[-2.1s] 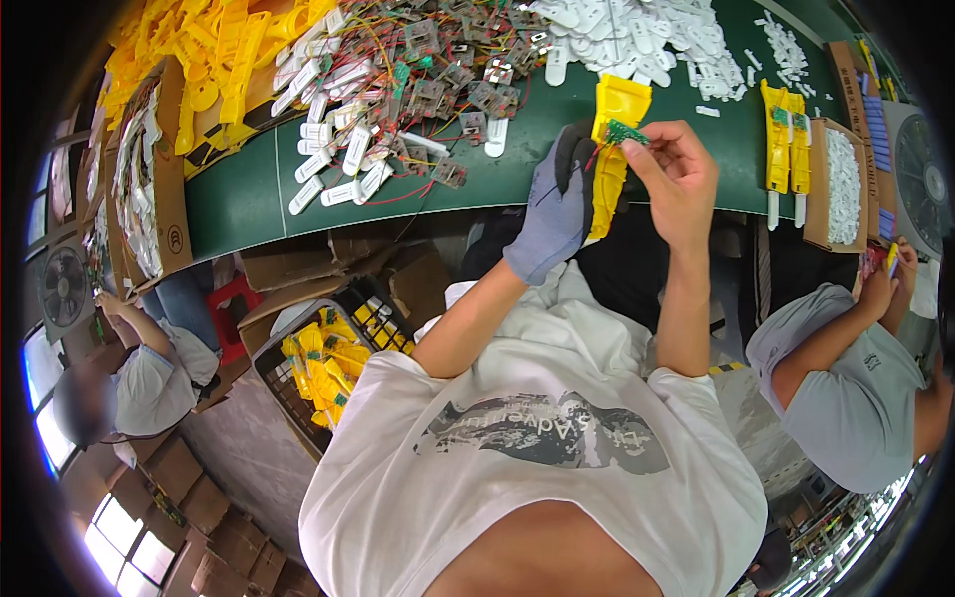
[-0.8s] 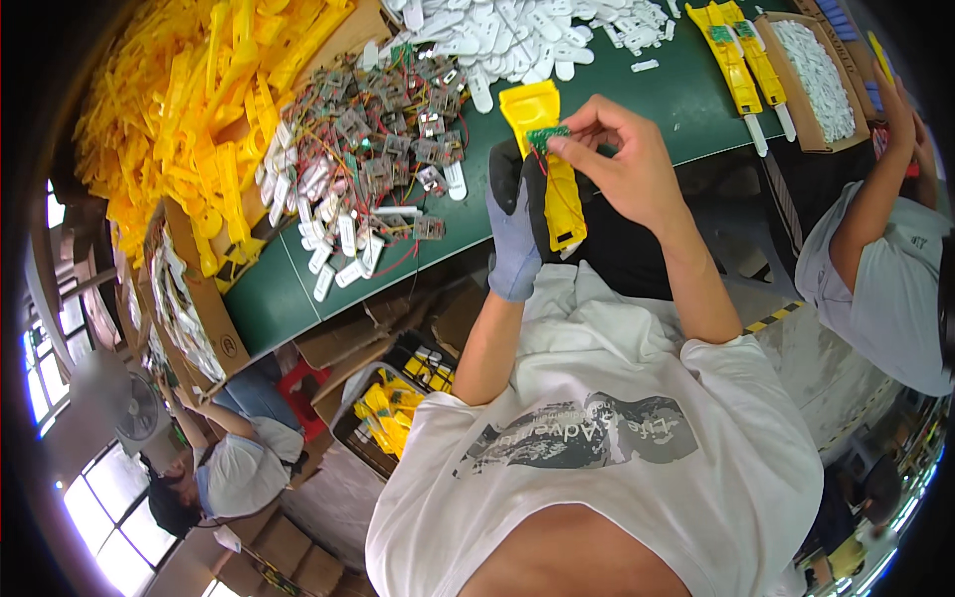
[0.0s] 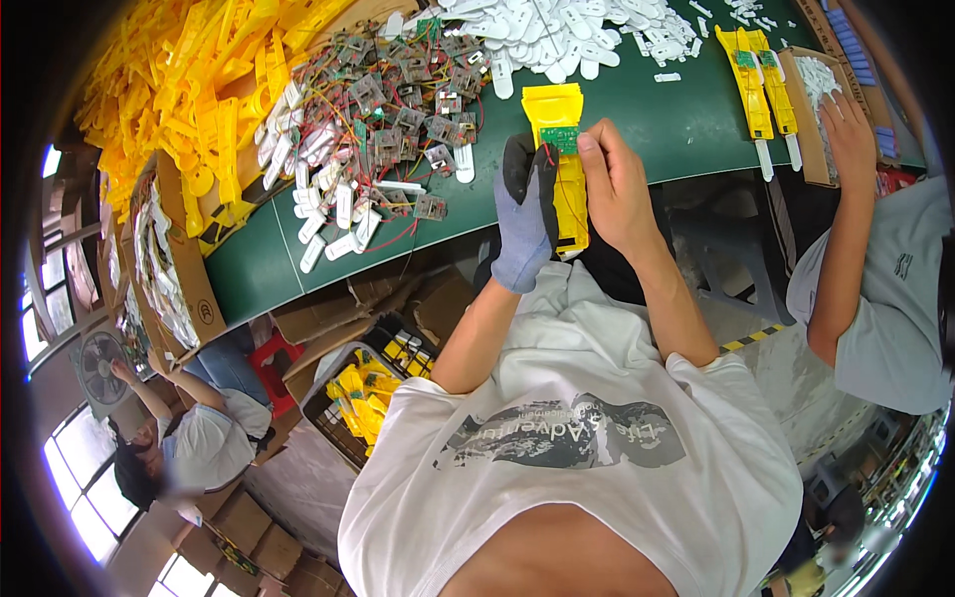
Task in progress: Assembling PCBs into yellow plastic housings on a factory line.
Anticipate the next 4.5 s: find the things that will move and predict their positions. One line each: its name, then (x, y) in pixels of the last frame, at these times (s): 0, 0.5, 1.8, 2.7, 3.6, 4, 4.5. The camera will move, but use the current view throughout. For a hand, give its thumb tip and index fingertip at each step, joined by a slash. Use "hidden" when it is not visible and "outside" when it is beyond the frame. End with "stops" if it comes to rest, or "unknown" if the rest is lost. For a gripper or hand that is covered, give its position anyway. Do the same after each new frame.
yellow plastic housing: (563, 169) (566, 174) (753, 82) stops
green circuit board with wires: (558, 140) (560, 146) (752, 73) (748, 63) stops
yellow plastic housing: hidden hidden hidden outside (558, 296) (551, 305) (524, 287)
left hand: (546, 148)/(551, 146) (550, 154)/(553, 142) (588, 148)/(589, 121) (240, 11)/outside (560, 309)/(553, 284) (551, 329)/(542, 254) (545, 330)/(531, 235)
right hand: (581, 138)/(586, 154) (584, 148)/(588, 164) (743, 108)/(770, 94) (673, 76)/(681, 57) (605, 66)/(580, 55) (498, 80)/(484, 49) (484, 58)/(468, 45)

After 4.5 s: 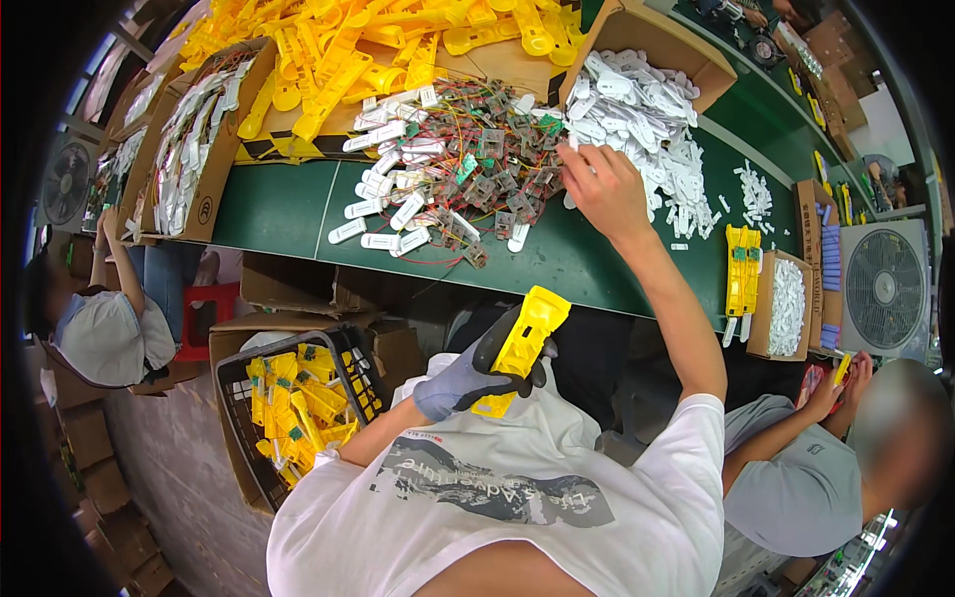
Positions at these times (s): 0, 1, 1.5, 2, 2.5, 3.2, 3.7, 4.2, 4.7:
yellow plastic housing: (521, 349) (443, 214) (461, 130) (601, 152) (607, 210) (597, 233) (599, 234) (590, 234) (597, 237)
green circuit board with wires: hidden (605, 154) (732, 170) (640, 152) (619, 193) (610, 216) (609, 217) (604, 222) (609, 233)
white oval plastic piece: hidden hidden (769, 171) hidden hidden (645, 226) (639, 231) (649, 207) (645, 216)
left hand: (526, 387)/(541, 313) (474, 224)/(449, 184) (457, 110)/(472, 94) (591, 120)/(611, 125) (604, 176)/(615, 185) (603, 221)/(605, 201) (599, 232)/(594, 196) (593, 231)/(592, 203) (595, 241)/(593, 205)
right hand: (571, 170)/(569, 155) (613, 157)/(618, 150) (736, 179)/(745, 171) (648, 164)/(655, 158) (631, 199)/(633, 198) (631, 223)/(630, 213) (627, 223)/(626, 222) (621, 233)/(625, 231) (621, 240)/(623, 243)

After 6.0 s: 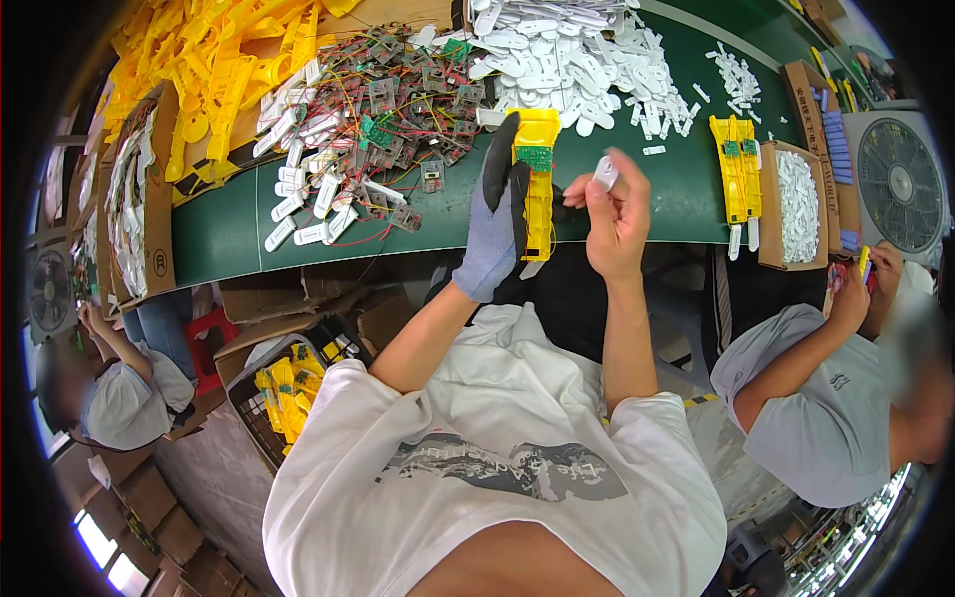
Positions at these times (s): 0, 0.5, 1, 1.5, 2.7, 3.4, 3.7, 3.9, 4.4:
yellow plastic housing: (534, 182) (542, 191) (545, 193) (540, 199) (539, 203) (544, 199) (547, 200) (550, 212) (545, 215)
green circuit board with wires: (534, 157) (538, 162) (547, 170) (548, 179) (551, 181) (553, 183) (545, 179) (558, 188) (548, 186)
white oval plastic piece: (606, 173) (563, 176) (580, 178) (575, 185) (588, 208) (577, 191) (591, 197) (591, 209) (579, 196)
left hand: (526, 167)/(519, 129) (537, 175)/(533, 149) (539, 176)/(546, 155) (535, 184)/(543, 168) (548, 178)/(554, 170) (539, 185)/(546, 167) (546, 180)/(546, 150) (544, 185)/(549, 157) (546, 180)/(544, 173)
right hand: (593, 186)/(603, 150) (570, 180)/(565, 178) (567, 186)/(569, 186) (561, 193)/(566, 199) (569, 203)/(571, 197) (565, 199)/(570, 204) (576, 198)/(582, 184) (575, 214)/(583, 201) (564, 208)/(570, 195)

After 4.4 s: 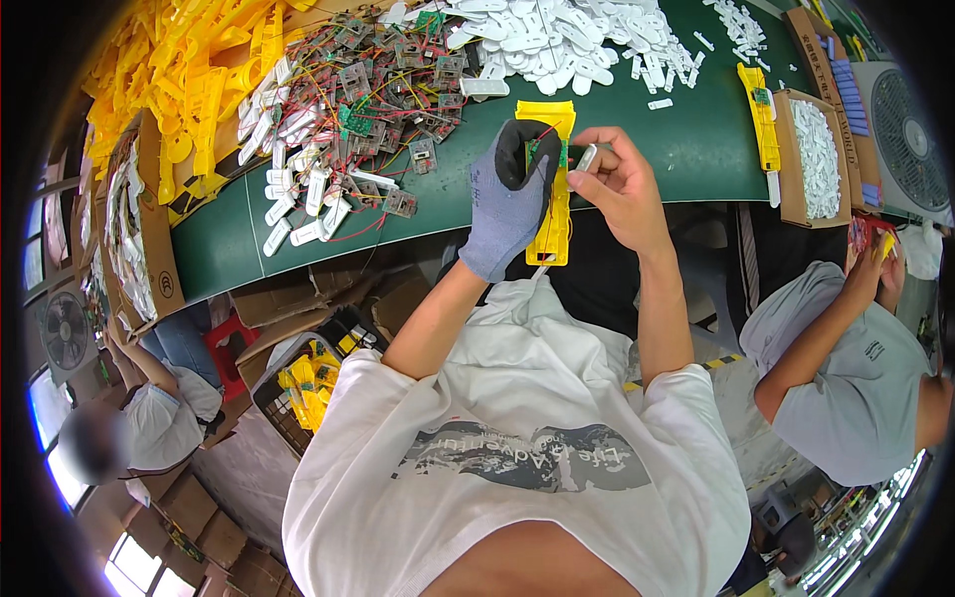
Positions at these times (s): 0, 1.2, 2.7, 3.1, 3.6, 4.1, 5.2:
yellow plastic housing: (551, 184) (573, 176) (556, 167) (550, 192) (541, 163) (515, 167) (600, 152)
green circuit board with wires: (551, 152) (584, 154) (555, 139) (549, 170) (535, 145) (511, 146) (601, 142)
white oval plastic piece: (585, 160) (589, 160) (578, 145) (569, 168) (556, 146) (530, 144) (622, 135)
left hand: (547, 146)/(545, 139) (567, 170)/(565, 143) (549, 138)/(517, 97) (546, 167)/(472, 93) (531, 161)/(466, 102) (513, 158)/(490, 97) (613, 174)/(585, 80)
right hand: (570, 174)/(576, 159) (580, 176)/(588, 140) (553, 197)/(584, 124) (541, 225)/(564, 163) (542, 222)/(576, 159) (563, 235)/(579, 191) (617, 234)/(642, 188)

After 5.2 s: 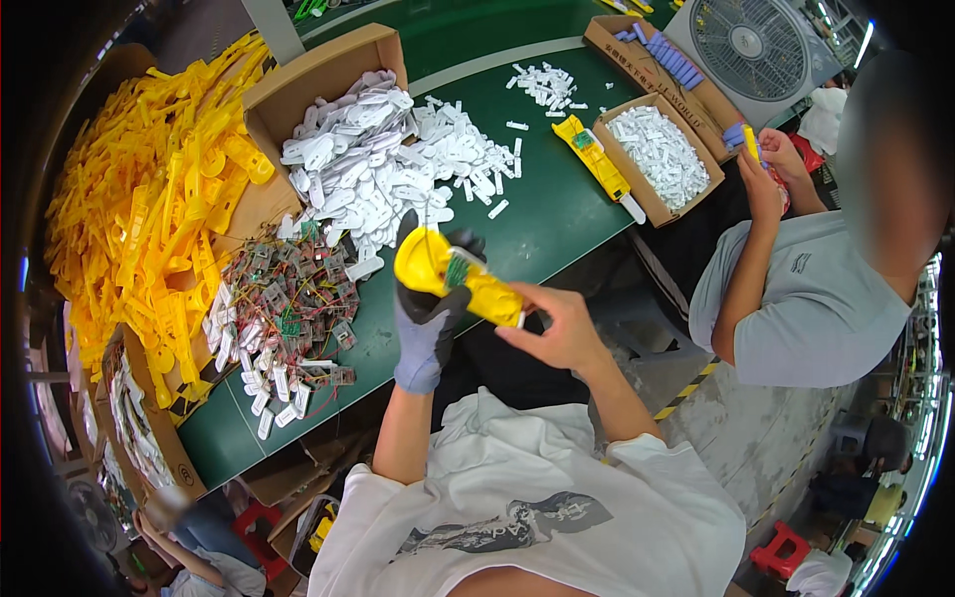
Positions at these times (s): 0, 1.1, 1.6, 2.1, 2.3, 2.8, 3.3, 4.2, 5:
yellow plastic housing: (461, 279) (554, 159) stops
green circuit board with wires: (457, 272) (548, 141) stops
yellow plastic housing: hidden (265, 163) (154, 254) (508, 447) (471, 422) (351, 322) (423, 285) (374, 314) (398, 336)
green circuit board with wires: hidden hidden hidden hidden hidden (362, 307) (459, 289) (429, 333) (435, 323)
left hand: (468, 295)/(423, 232) (261, 178)/(270, 151) (128, 225)/(125, 220) (522, 450)/(516, 414) (488, 435)/(468, 401) (365, 299)/(334, 287) (458, 289)/(436, 268) (409, 331)/(383, 289) (424, 333)/(401, 312)
right hand: (505, 332)/(509, 287) (514, 294)/(520, 269) (411, 284)/(406, 264) (338, 159)/(332, 148) (371, 192)/(365, 178) (438, 293)/(424, 282) (505, 273)/(488, 265) (433, 328)/(420, 320) (444, 330)/(446, 320)

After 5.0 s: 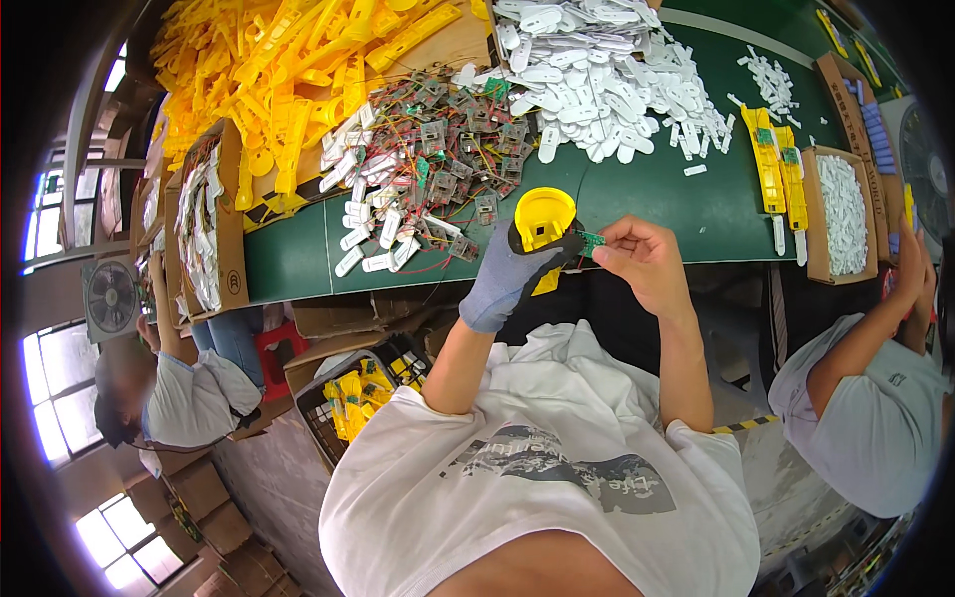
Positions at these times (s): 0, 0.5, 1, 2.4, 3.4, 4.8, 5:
yellow plastic housing: (545, 236) (544, 238) (547, 245) (576, 220) (568, 215) (586, 223) (589, 225)
green circuit board with wires: (591, 243) (589, 250) (594, 261) (587, 200) (572, 191) (589, 202) (595, 205)
white oval plastic piece: hidden hidden hidden hidden (627, 147) (611, 228) (619, 225)
left hand: (575, 247)/(558, 214) (570, 250)/(569, 225) (574, 265)/(563, 237) (558, 191)/(576, 185) (566, 191)/(571, 182) (579, 219)/(588, 178) (583, 208)/(595, 180)
right hand: (597, 255)/(602, 246) (597, 258)/(600, 248) (603, 268)/(600, 254) (599, 203)/(605, 200) (635, 153)/(641, 135) (611, 223)/(619, 209) (612, 223)/(621, 216)

